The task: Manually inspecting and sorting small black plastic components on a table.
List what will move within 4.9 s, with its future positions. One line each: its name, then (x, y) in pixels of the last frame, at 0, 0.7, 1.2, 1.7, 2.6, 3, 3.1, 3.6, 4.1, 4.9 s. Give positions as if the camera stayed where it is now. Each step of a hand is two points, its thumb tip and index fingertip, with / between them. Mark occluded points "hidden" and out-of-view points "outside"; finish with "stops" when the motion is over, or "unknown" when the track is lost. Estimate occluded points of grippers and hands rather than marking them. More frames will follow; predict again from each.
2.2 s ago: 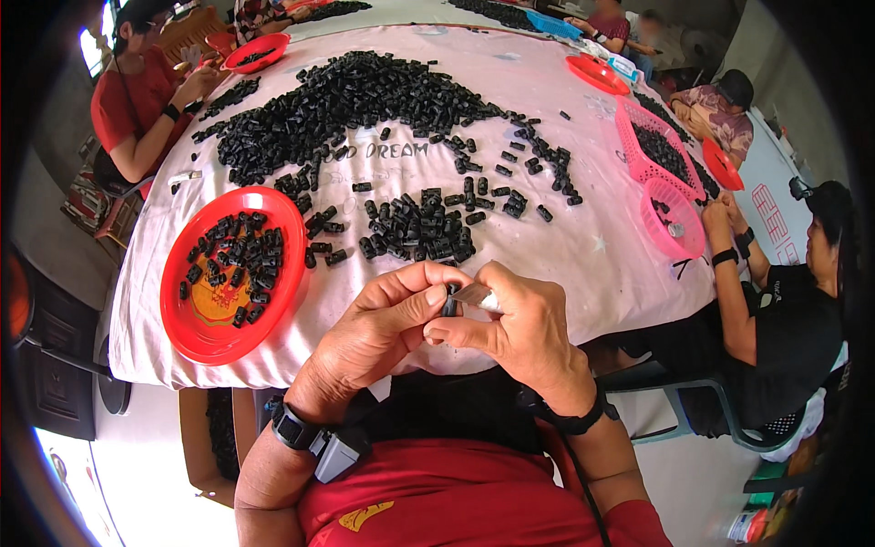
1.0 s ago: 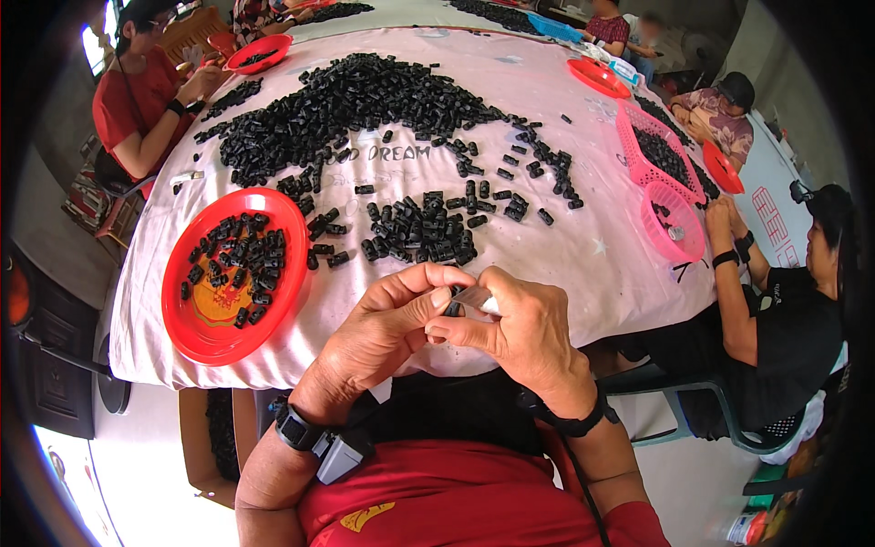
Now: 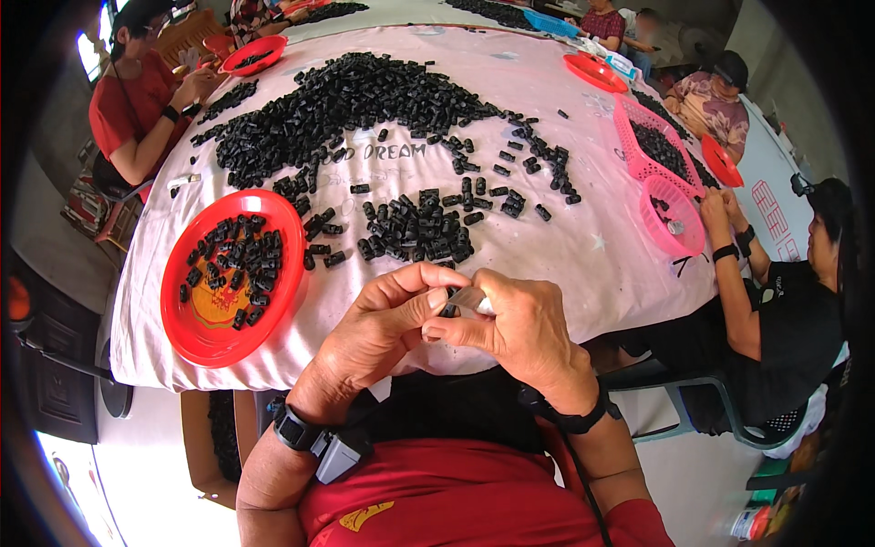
small blade with white wrapped handle: (481, 302) (481, 304) (498, 305) (505, 296) (510, 304) (501, 306) (493, 305) (486, 299) (482, 306) (506, 302)
small black plastic component: (448, 304) (450, 304) (445, 299) (446, 304) (447, 280) (445, 289) (446, 293) (447, 297) (444, 293) (448, 312)
left hand: (440, 293)/(463, 281) (443, 296)/(466, 284) (436, 287)/(458, 268) (437, 293)/(455, 268) (428, 276)/(452, 266) (431, 281)/(456, 270) (433, 283)/(460, 273) (436, 290)/(466, 278) (436, 286)/(464, 272) (435, 298)/(461, 277)
right hand: (427, 335)/(481, 306) (428, 335)/(479, 308) (444, 320)/(463, 281) (461, 289)/(455, 282) (465, 298)/(468, 287) (445, 318)/(471, 299) (439, 323)/(472, 298) (433, 329)/(479, 296) (433, 328)/(471, 297) (458, 300)/(457, 293)

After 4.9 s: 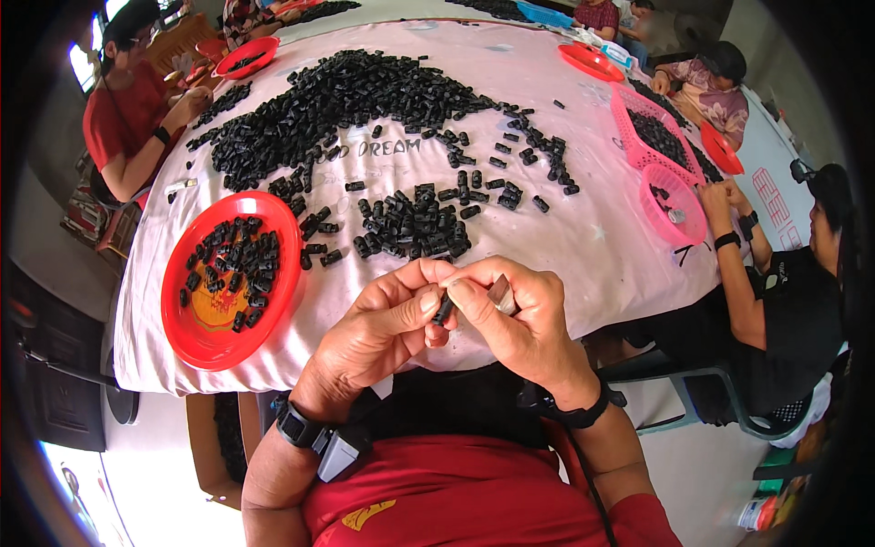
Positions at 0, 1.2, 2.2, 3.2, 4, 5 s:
small blade with white wrapped handle: (503, 297) (506, 292) (483, 296) (481, 295) (507, 291) (520, 277)
left hand: (430, 294)/(457, 273) (436, 293)/(461, 269) (431, 294)/(456, 274) (432, 292)/(457, 273) (444, 299)/(466, 277) (406, 248)/(413, 222)
right hand: (454, 296)/(453, 288) (459, 291)/(456, 275) (431, 333)/(481, 297) (428, 327)/(478, 296) (459, 282)/(461, 279) (477, 262)/(481, 263)

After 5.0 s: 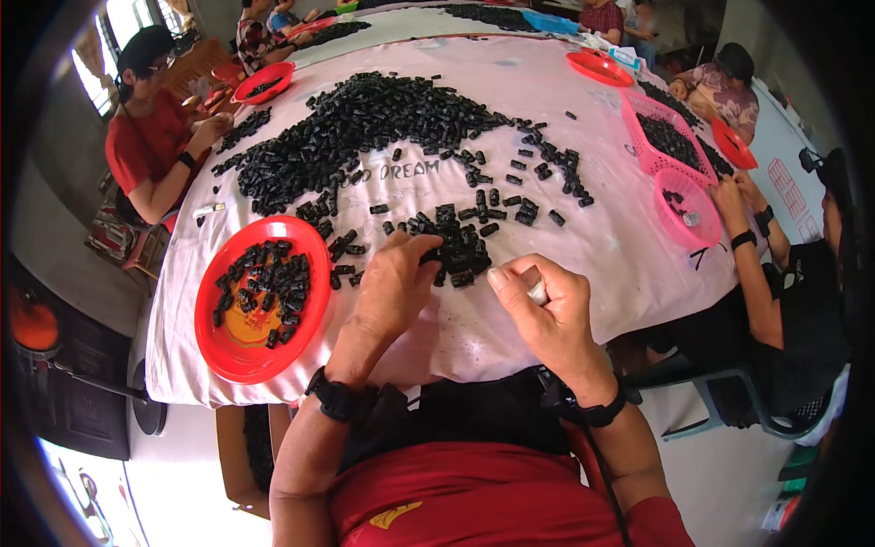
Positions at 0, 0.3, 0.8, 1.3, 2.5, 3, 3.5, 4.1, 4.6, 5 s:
small blade with white wrapped handle: (536, 290) (525, 292) (518, 295) (519, 304) (519, 306) (501, 308) (515, 310) stops
small black plastic component: hidden hidden (421, 265) (462, 286) (454, 299) (463, 307) (466, 296) (466, 303) stops
left hand: (430, 266)/(436, 241) (426, 261)/(422, 244) (425, 269)/(423, 258) (443, 293)/(451, 272) (442, 295)/(463, 277) (450, 303)/(469, 283) (450, 298)/(463, 284) (450, 295)/(455, 289) (450, 296)/(461, 287) (451, 296)/(465, 292)
right hand: (495, 278)/(499, 279) (489, 285)/(492, 284) (480, 291)/(484, 287) (477, 305)/(480, 283) (475, 306)/(483, 293) (453, 336)/(488, 302) (465, 322)/(483, 295) (477, 307)/(472, 285) stops

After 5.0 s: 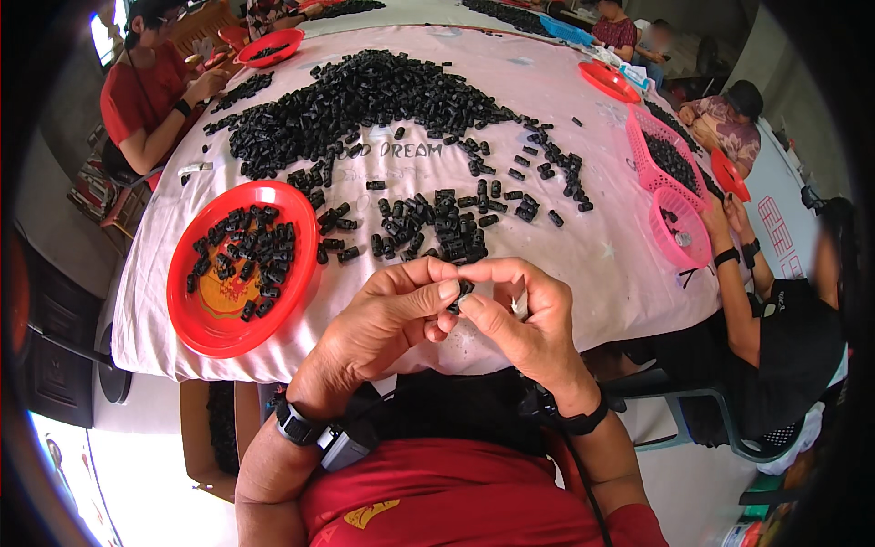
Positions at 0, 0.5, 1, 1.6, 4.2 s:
small blade with white wrapped handle: (521, 302) (519, 299) (525, 289) (522, 273) (517, 284)
small black plastic component: (461, 295) (458, 299) (464, 293) (471, 280) (463, 285)
left hand: (451, 282)/(464, 280) (448, 283)/(461, 287) (449, 287)/(465, 281) outside unknown
right hand: (473, 297)/(467, 276) (477, 293)/(467, 280) (482, 281)/(471, 276) (492, 264)/(486, 268) (484, 268)/(478, 268)

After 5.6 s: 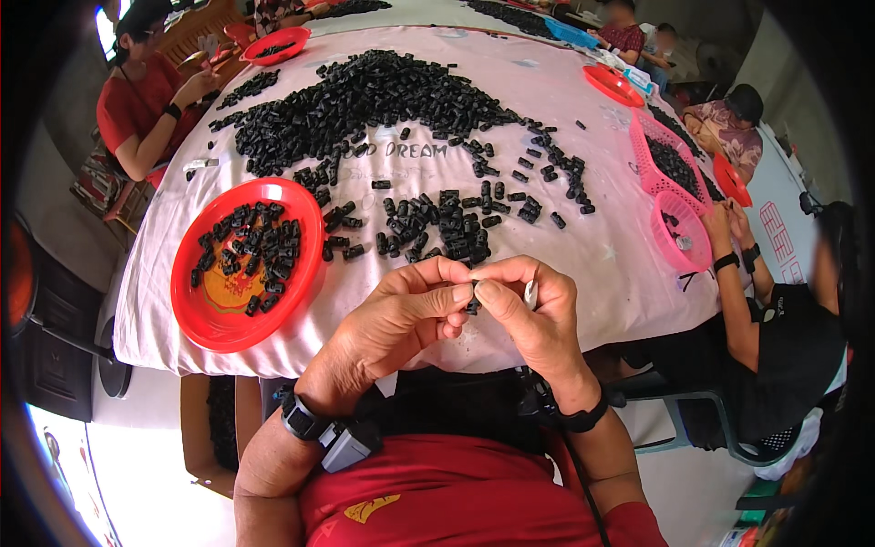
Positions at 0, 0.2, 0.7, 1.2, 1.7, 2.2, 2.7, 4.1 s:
small blade with white wrapped handle: (530, 293) (529, 291) (535, 291) (505, 300) (504, 300) (504, 302) (501, 303) (530, 297)
small black plastic component: (473, 299) (473, 297) (472, 294) (473, 300) (474, 299) (472, 300) (472, 301) (474, 274)
left hand: (463, 288)/(469, 279) (461, 287)/(470, 278) (457, 287)/(479, 270) (460, 293)/(485, 277) (463, 291)/(485, 276) (463, 292)/(485, 277) (463, 292)/(486, 280) (449, 276)/(474, 259)
right hand: (483, 286)/(478, 278) (488, 282)/(477, 279) (489, 290)/(500, 274) (456, 334)/(491, 298) (452, 330)/(496, 300) (450, 330)/(496, 301) (449, 332)/(496, 308) (482, 297)/(488, 271)

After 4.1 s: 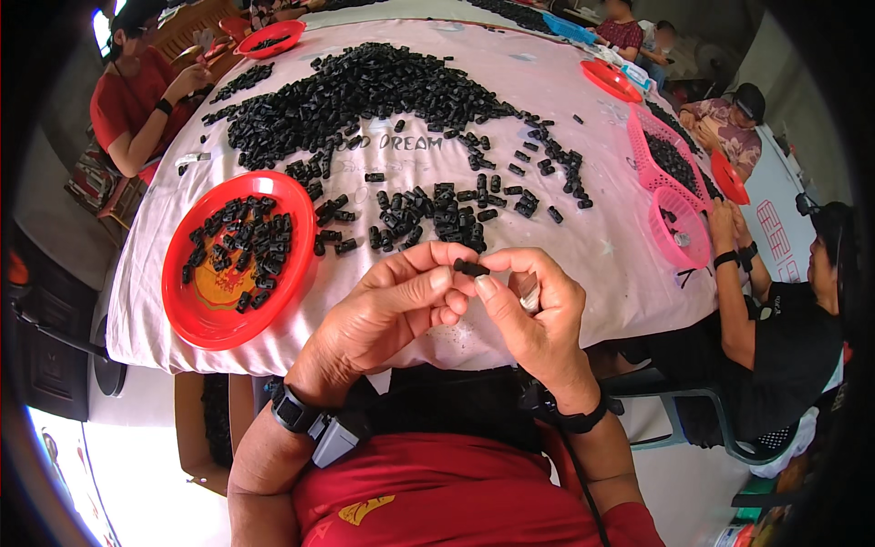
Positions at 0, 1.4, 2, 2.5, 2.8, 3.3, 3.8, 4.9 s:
small blade with white wrapped handle: (528, 294) (501, 296) (499, 298) (499, 297) (497, 300) (496, 299) (515, 296) (500, 298)
small black plastic component: (470, 269) (467, 292) (467, 292) (466, 292) (467, 290) (465, 288) (460, 299) (459, 288)
left hand: (445, 272)/(470, 254) (459, 283)/(484, 277) (458, 284)/(482, 278) (457, 285)/(482, 280) (458, 283)/(481, 280) (457, 283)/(480, 277) (457, 280)/(475, 268) (449, 267)/(476, 270)
right hand: (479, 293)/(485, 267) (447, 322)/(495, 291) (447, 324)/(493, 298) (447, 322)/(490, 292) (444, 324)/(490, 295) (446, 321)/(489, 295) (470, 294)/(473, 272) (446, 319)/(484, 293)

